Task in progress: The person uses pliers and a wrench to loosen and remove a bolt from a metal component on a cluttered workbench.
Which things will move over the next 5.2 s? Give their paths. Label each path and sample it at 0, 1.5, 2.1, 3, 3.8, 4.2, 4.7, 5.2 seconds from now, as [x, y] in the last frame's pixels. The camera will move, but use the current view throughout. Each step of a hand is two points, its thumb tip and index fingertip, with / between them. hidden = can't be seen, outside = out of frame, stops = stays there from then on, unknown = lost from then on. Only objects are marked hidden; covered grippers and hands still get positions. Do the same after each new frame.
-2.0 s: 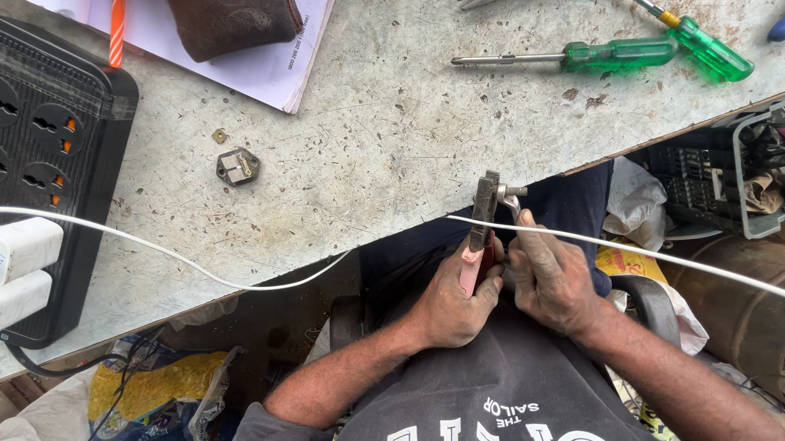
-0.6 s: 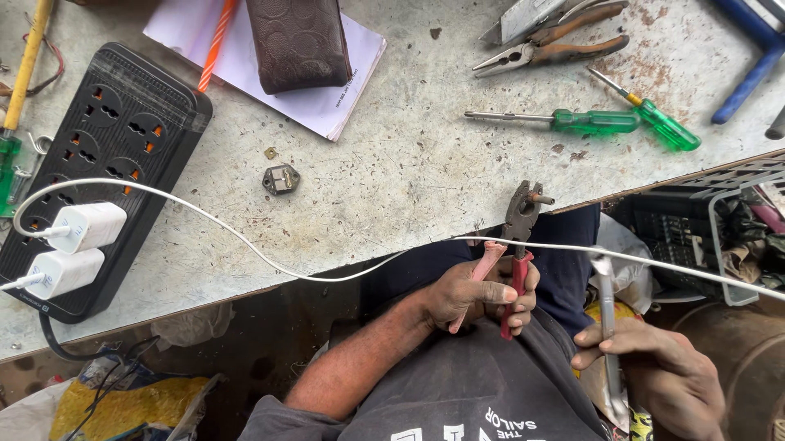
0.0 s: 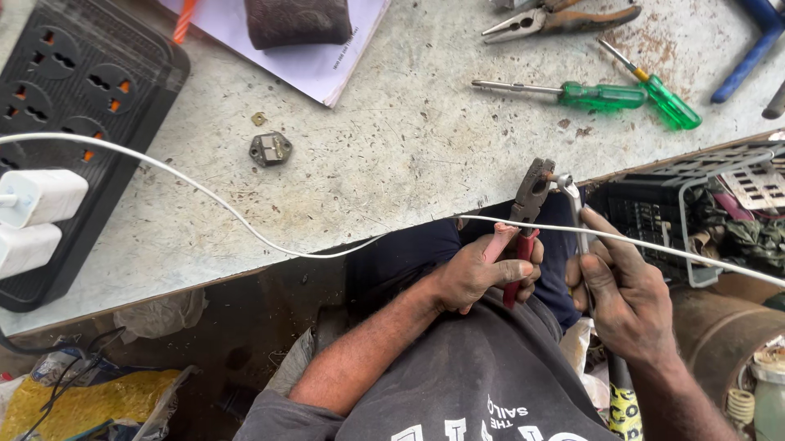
red and pink handled pliers: [518, 228] [550, 178] [544, 179] [557, 154] [545, 179] [558, 187] [576, 198] [597, 218]
silver ring wrench: [581, 243] [609, 197] [565, 206] [564, 207] [571, 202] [566, 206] [574, 198] [562, 207]
short metal bolt with nut: [554, 179] [560, 173] [543, 164] [547, 157] [545, 152] [546, 152] [544, 147] [543, 146]
left hand: [532, 267]/[539, 257] [511, 255]/[522, 263] [525, 264]/[542, 260] [508, 260]/[549, 233] [526, 254]/[539, 244] [527, 250]/[543, 244] [520, 247]/[543, 241] [515, 245]/[543, 241]
right hand: [587, 261]/[588, 214] [654, 220]/[593, 189] [559, 243]/[556, 187] [562, 241]/[559, 184] [577, 237]/[568, 178] [564, 229]/[563, 174] [570, 225]/[560, 164] [563, 225]/[557, 169]

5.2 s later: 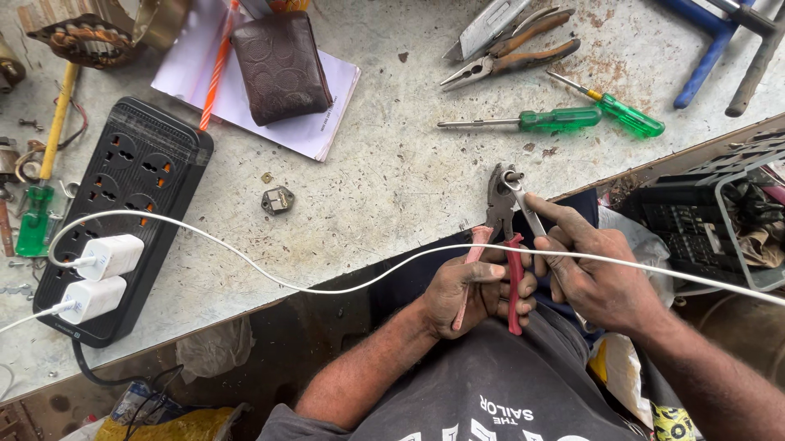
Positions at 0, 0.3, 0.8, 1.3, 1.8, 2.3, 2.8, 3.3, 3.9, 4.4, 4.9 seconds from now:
red and pink handled pliers: [497, 236] [499, 238] [493, 243] [488, 240] [482, 250] [439, 184] stops
silver ring wrench: [537, 229] [540, 225] [528, 211] [514, 205] [525, 220] [536, 235] [532, 237] [505, 231] [497, 197] [495, 192] [491, 184]
short metal bolt with nut: [513, 176] [512, 174] [499, 175] [489, 163] [495, 159] [497, 147] [493, 144] hidden hidden hidden [524, 138]
left hand: [499, 267]/[530, 262] [493, 274]/[529, 260] [483, 279]/[520, 256] [477, 272]/[517, 250] [441, 303]/[481, 241] [469, 312]/[504, 269] [464, 257]/[487, 264] [533, 279]/[517, 254] [486, 249]/[478, 214] [470, 236]/[478, 207] [468, 228]/[469, 198]
right hand: [540, 245]/[528, 196] [536, 237]/[533, 185] [513, 183]/[506, 161] [500, 178]/[508, 167] [505, 172]/[515, 161] [500, 152]/[517, 151] [501, 148]/[516, 149] [497, 149]/[519, 146] [525, 143]/[544, 143] [534, 150]/[533, 136] [543, 146]/[529, 131]

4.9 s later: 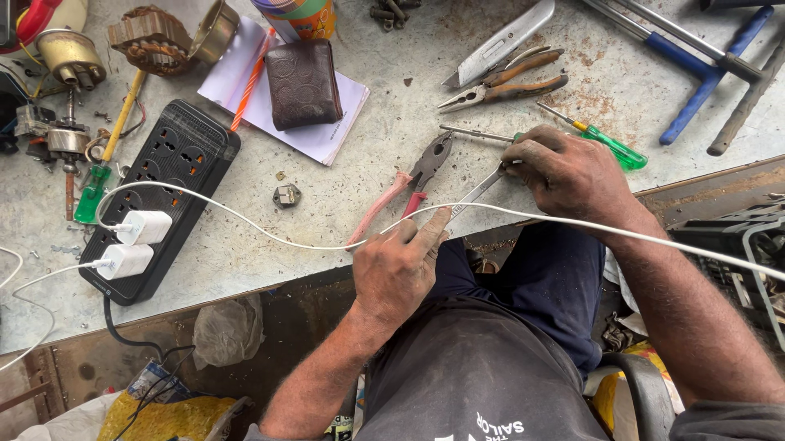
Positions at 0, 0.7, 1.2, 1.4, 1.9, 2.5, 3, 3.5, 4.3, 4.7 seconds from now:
red and pink handled pliers: [411, 186] [411, 186] [411, 193] [430, 159] outside [584, 230] [586, 199] [573, 200] [569, 200] [579, 205]
left hand: [445, 238]/[446, 209] [447, 220]/[447, 200] [445, 220]/[453, 195] [452, 218]/[453, 191] [449, 215]/[446, 187] [429, 215]/[457, 189] [429, 215]/[456, 187] stops
right hand: [519, 172]/[504, 156] [512, 174]/[506, 154] [458, 160]/[428, 142] [478, 128]/[454, 93] outside [579, 263]/[574, 223] [592, 231]/[612, 167] [586, 236]/[599, 172] [588, 239]/[599, 172] [586, 237]/[580, 180]

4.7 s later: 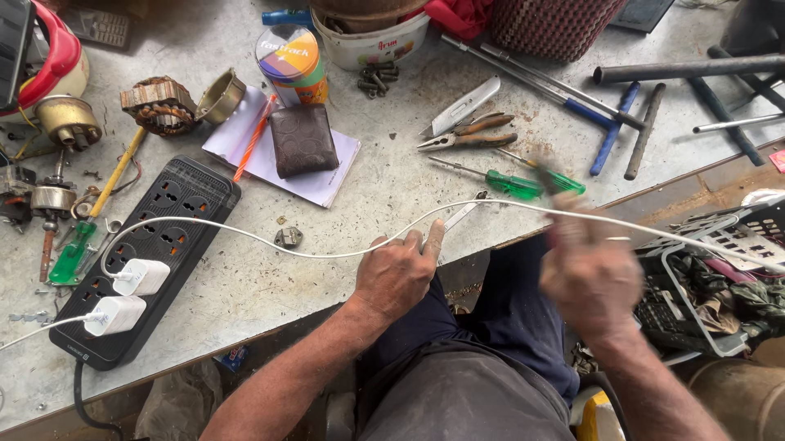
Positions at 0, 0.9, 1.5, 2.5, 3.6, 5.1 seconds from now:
red and pink handled pliers: [556, 214] [570, 202] [579, 196] [466, 261] [492, 341] [492, 252]
silver ring wrench: [449, 223] [450, 224] [444, 226] [469, 222] [520, 213] [524, 266]
short metal bolt with nut: [482, 195] [482, 195] [482, 195] [481, 186] [535, 152] [509, 224]
left hand: [422, 247]/[438, 221] [421, 249]/[437, 224] [416, 251]/[431, 225] [464, 261]/[456, 242] [503, 361]/[508, 354] [513, 289]/[498, 239]
right hand: [559, 250]/[546, 202] [570, 234]/[570, 204] [574, 222]/[596, 192] [454, 308]/[474, 247] [522, 231]/[510, 227] [527, 292]/[528, 258]

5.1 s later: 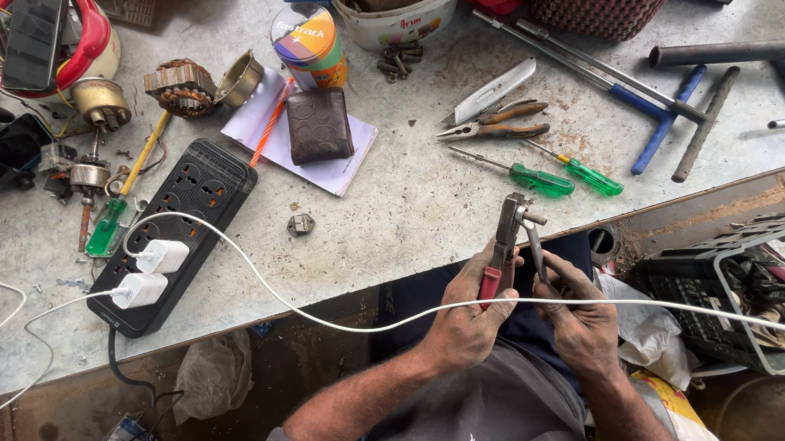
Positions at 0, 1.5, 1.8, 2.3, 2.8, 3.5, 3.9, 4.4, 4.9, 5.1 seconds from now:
red and pink handled pliers: [499, 255] [481, 279] [466, 279] [458, 273] [458, 267] [460, 267] [457, 273] [449, 269] [452, 272] [455, 273]
silver ring wrench: [540, 267] [518, 286] [502, 285] [482, 265] [488, 260] [496, 259] [481, 255] stops
short metal bolt with nut: [531, 217] [517, 246] [494, 248] [472, 232] [478, 228] [484, 230] [464, 227] stops
left hand: [519, 295]/[509, 239] [509, 327]/[500, 302] [491, 329]/[484, 312] [484, 306]/[478, 303] [481, 306]/[473, 298] [475, 301]/[477, 295] [458, 316]/[483, 281] [443, 304]/[483, 275] [456, 306]/[485, 294] [470, 304]/[489, 299]
right hand: [539, 294]/[545, 258] [510, 315]/[519, 284] [496, 316]/[503, 290] [485, 296]/[483, 260] [494, 290]/[485, 252] [503, 283]/[489, 252] [487, 281]/[473, 248] [503, 280]/[473, 244] [494, 293]/[475, 251] [496, 292]/[475, 250]

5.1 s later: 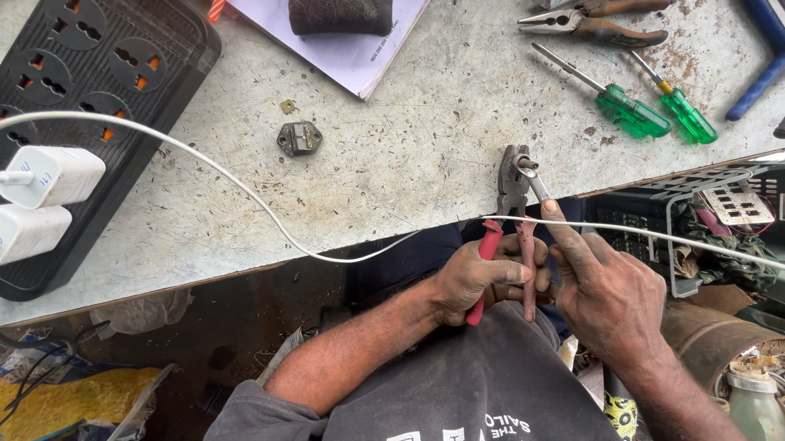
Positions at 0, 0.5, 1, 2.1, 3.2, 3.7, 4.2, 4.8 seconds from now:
red and pink handled pliers: [509, 225] [513, 228] [520, 241] [553, 263] [568, 315] [558, 317] [549, 323] [543, 326]
silver ring wrench: [549, 211] [562, 222] [571, 240] [606, 298] [603, 401] [585, 394] [577, 386] [582, 400]
short metal bolt with nut: [526, 163] [555, 172] [566, 192] [601, 234] [586, 327] [579, 327] [573, 327] [569, 323]
left hand: [529, 271]/[546, 263] [544, 278]/[531, 281] [546, 296]/[533, 297] [545, 282]/[574, 224] [570, 320]/[600, 278] [585, 334]/[581, 281] [558, 314]/[589, 288] [580, 318]/[579, 303]
right hand: [555, 255]/[548, 204] [557, 247]/[565, 213] [561, 252]/[588, 221] [627, 363]/[608, 292] outside/[599, 380] outside/[589, 393] outside/[583, 372] outside/[578, 379]

